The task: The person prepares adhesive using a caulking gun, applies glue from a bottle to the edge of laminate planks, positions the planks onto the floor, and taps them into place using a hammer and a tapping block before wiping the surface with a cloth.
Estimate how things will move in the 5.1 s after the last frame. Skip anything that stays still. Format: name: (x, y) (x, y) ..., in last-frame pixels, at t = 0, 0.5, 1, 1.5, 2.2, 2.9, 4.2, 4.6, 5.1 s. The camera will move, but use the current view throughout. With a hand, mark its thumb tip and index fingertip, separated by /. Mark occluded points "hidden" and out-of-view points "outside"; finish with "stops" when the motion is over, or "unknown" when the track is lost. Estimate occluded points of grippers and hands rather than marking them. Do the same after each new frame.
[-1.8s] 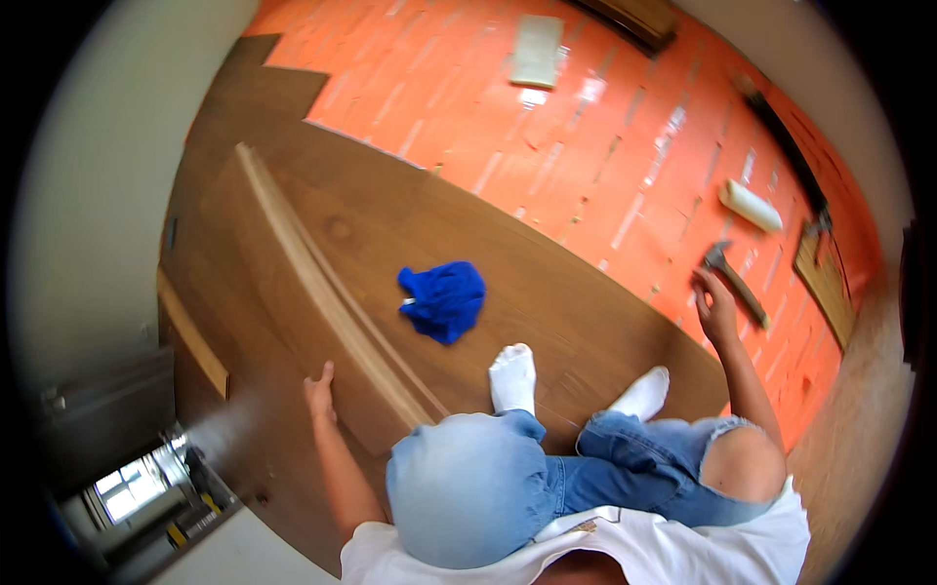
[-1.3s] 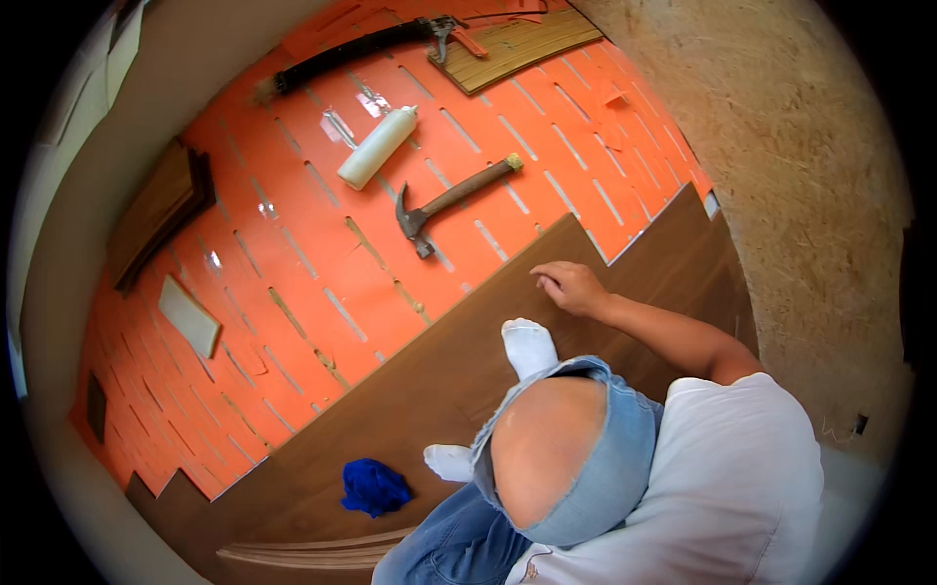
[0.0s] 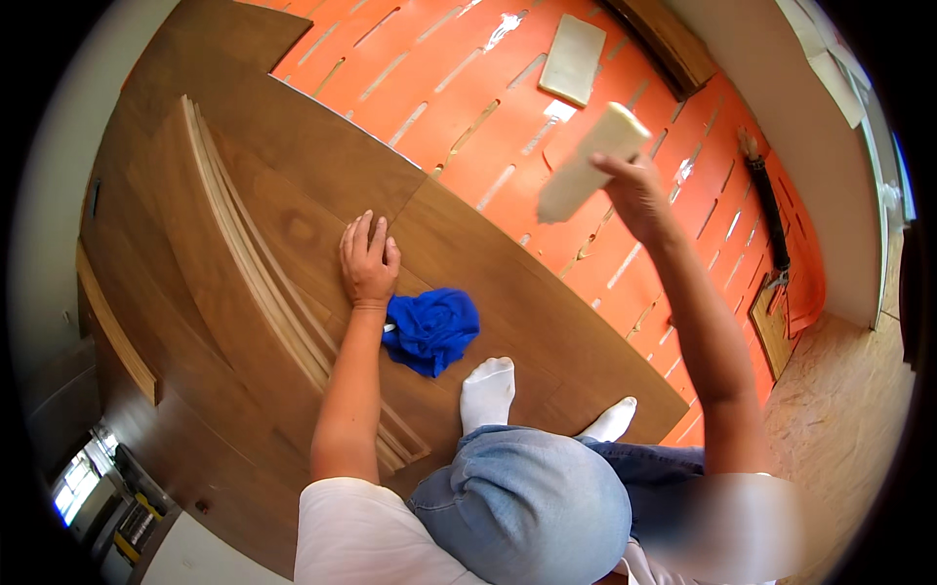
white glue bottle: (591, 164) (473, 132) (531, 176) (674, 315) (711, 382) (745, 307) stops
brown laminate plank: (234, 292) (234, 292) (234, 292) (234, 292) (234, 292) (234, 292) (216, 326) (320, 177) (525, 155)
left hand: (388, 239)/(383, 219) (393, 246)/(390, 225) (386, 245)/(386, 224) (367, 239)/(372, 219) (380, 263)/(374, 237) (277, 337)/(240, 344) (211, 370)/(224, 370) (283, 210)/(304, 188) (445, 145)/(436, 133)
right hand: (604, 148)/(599, 131) (477, 125)/(498, 112) (532, 170)/(548, 158) (673, 309)/(678, 299) (715, 372)/(721, 370) (742, 307)/(747, 292) (673, 294)/(671, 274) (606, 371)/(602, 327) (680, 335)/(668, 299)

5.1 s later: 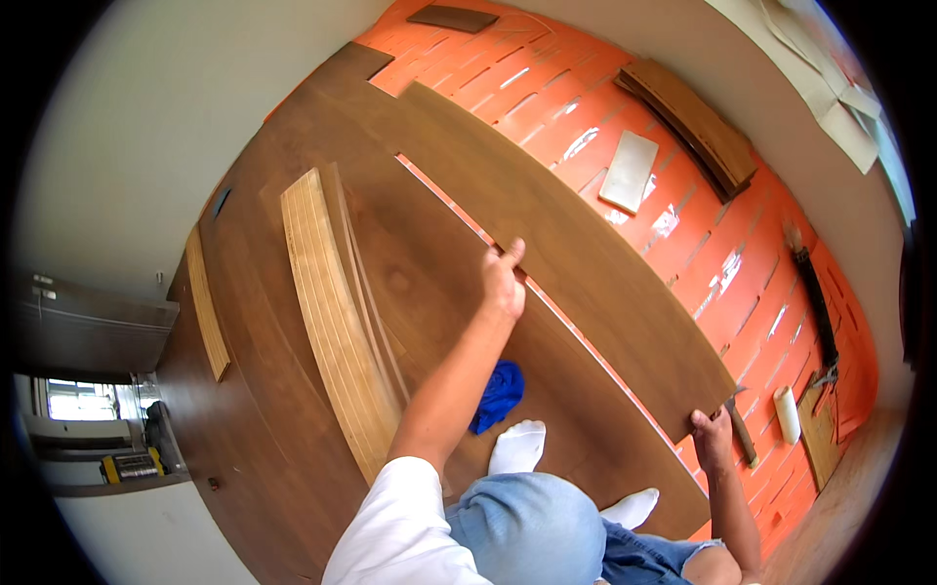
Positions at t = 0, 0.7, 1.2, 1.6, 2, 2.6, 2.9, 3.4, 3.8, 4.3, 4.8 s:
brown laminate plank: (571, 249) (561, 266) (552, 263) (551, 264) (551, 265) (551, 262) (549, 265) (547, 263) (540, 262) (536, 274) (533, 264)
left hand: (515, 236)/(512, 227) (517, 243)/(513, 252) (506, 246)/(504, 255) (509, 248)/(504, 260) (511, 249)/(507, 262) (510, 249)/(506, 260) (507, 250)/(506, 256) (509, 254)/(499, 265) (515, 278)/(510, 256) (506, 274)/(505, 254) (503, 274)/(505, 258)
right hand: (696, 413)/(695, 386) (679, 396)/(677, 384) (671, 392)/(671, 383) (668, 393)/(669, 382) (668, 392)/(670, 381) (666, 393)/(669, 382) (666, 392)/(668, 380) (663, 390)/(663, 396) (654, 386)/(665, 402) (648, 385)/(656, 399) (684, 395)/(691, 407)

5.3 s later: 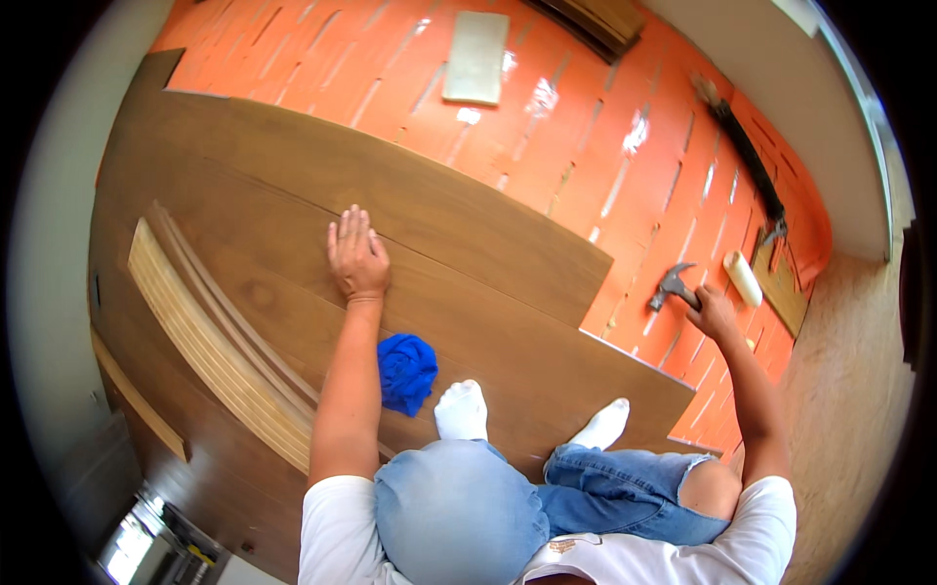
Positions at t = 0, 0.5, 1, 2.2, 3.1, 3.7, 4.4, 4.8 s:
claw hammer: (694, 300) (520, 126) (475, 127) (474, 127) (670, 334) (607, 353) (668, 344) (697, 355)
left hand: (370, 233)/(363, 211) (382, 234)/(374, 209) (385, 231)/(377, 209) (389, 233)/(380, 212) (394, 261)/(384, 236) (421, 276)/(423, 248) (422, 282)/(422, 255) (421, 374)/(396, 343)
right hand: (695, 307)/(700, 300) (539, 140)/(551, 135) (501, 133)/(505, 125) (506, 139)/(509, 136) (652, 326)/(654, 327) (596, 333)/(597, 343) (656, 324)/(657, 332) (692, 343)/(693, 349)

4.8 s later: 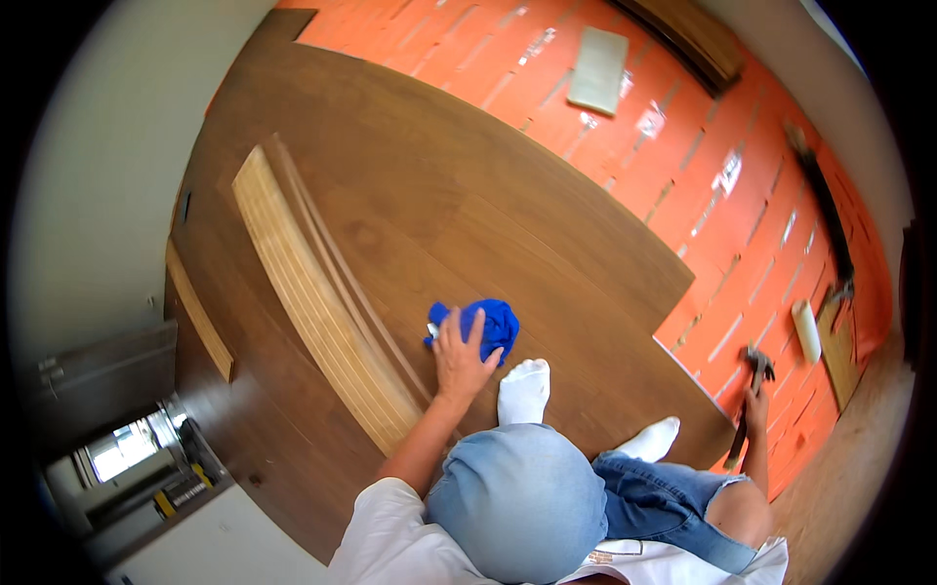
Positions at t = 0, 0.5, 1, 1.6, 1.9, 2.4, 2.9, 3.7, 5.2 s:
claw hammer: (751, 398) (756, 389) (758, 387) (764, 364) stops
blue cloth: (477, 329) (374, 172) (483, 227) (389, 193) (342, 143) (356, 160) (340, 144) (291, 123) (299, 114)
left hand: (499, 347)/(484, 311) (384, 170)/(379, 146) (501, 244)/(514, 226) (421, 187)/(408, 167) (367, 126)/(354, 117) (378, 145)/(362, 135) (362, 133)/(348, 124) (308, 118)/(292, 105) (350, 348)/(334, 324)
right hand: (748, 387)/(748, 393) (755, 390)/(762, 394) (755, 387)/(762, 389) (713, 252)/(715, 241) (476, 132)/(470, 124) (438, 125)/(430, 111) (443, 132)/(435, 117) (443, 137)/(435, 121) (659, 187)/(657, 177)

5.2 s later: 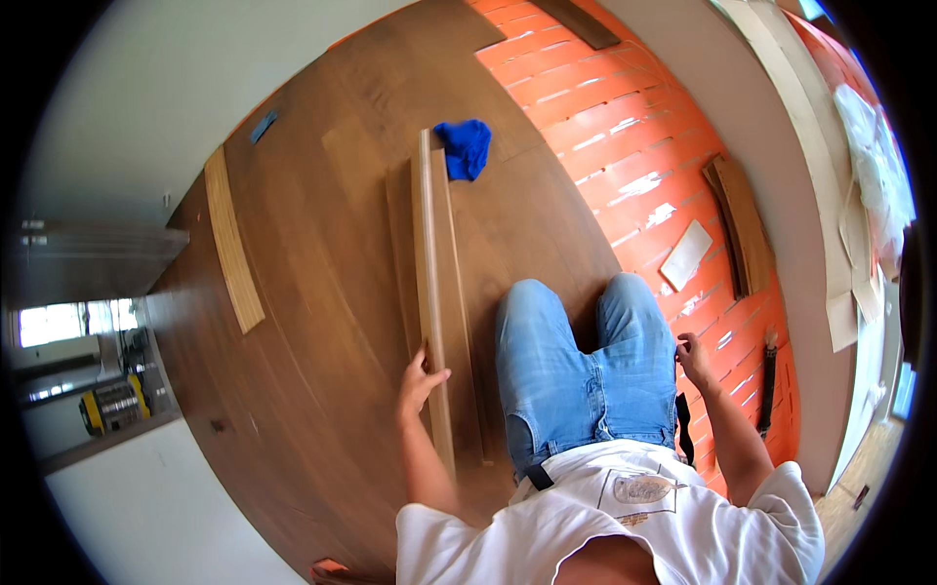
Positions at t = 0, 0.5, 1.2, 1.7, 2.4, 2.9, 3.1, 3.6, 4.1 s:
brown laminate plank with pale grooved underside: (422, 314) (385, 273) (424, 162) (562, 232) (590, 158) (617, 160) (625, 162) (635, 167) (644, 183)
left hand: (453, 371)/(429, 340) (404, 355)/(388, 352) (364, 327)/(343, 309) (486, 251)/(527, 216) (609, 125)/(614, 114) (646, 132)/(633, 123) (646, 134)/(630, 127) (639, 124)/(641, 118) (571, 172)/(580, 170)
right hand: (681, 347)/(681, 338) (672, 380)/(671, 377) (665, 424)/(661, 423) (691, 340)/(691, 333) (710, 300)/(704, 300) (715, 277)/(702, 291) (715, 262)/(700, 280) (704, 263)/(695, 287) (700, 306)/(698, 310)

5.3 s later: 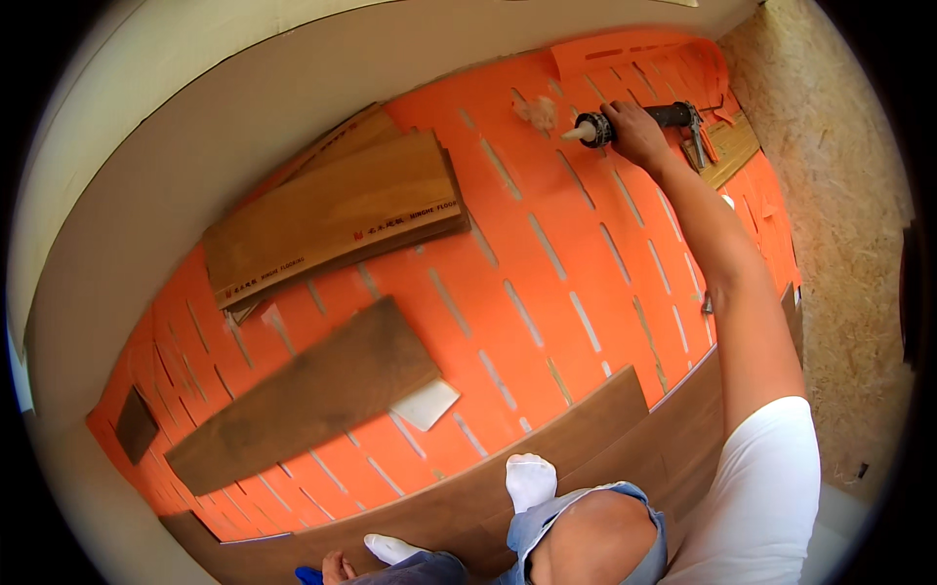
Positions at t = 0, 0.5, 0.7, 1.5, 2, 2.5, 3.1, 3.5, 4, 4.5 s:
black caulking gun: (647, 121) (649, 171) (412, 398) (319, 538) (326, 526) (342, 544) (341, 538) (330, 523) (324, 517) (331, 510)
left hand: (344, 553)/(337, 544) (372, 512)/(370, 500) (462, 456)/(427, 401) (324, 529)/(324, 501) (307, 549)/(310, 509) (323, 528)/(336, 504) (317, 524)/(330, 499) (300, 511)/(314, 487) (288, 497)/(303, 475) (291, 489)/(307, 466)
right hand: (617, 129)/(606, 112) (580, 178)/(560, 145) (414, 359)/(358, 344) (684, 406)/(680, 377) outside/(492, 524) outside/(469, 552) outside/(482, 549) outside/(505, 535) outside/(502, 531) outside/(525, 526)

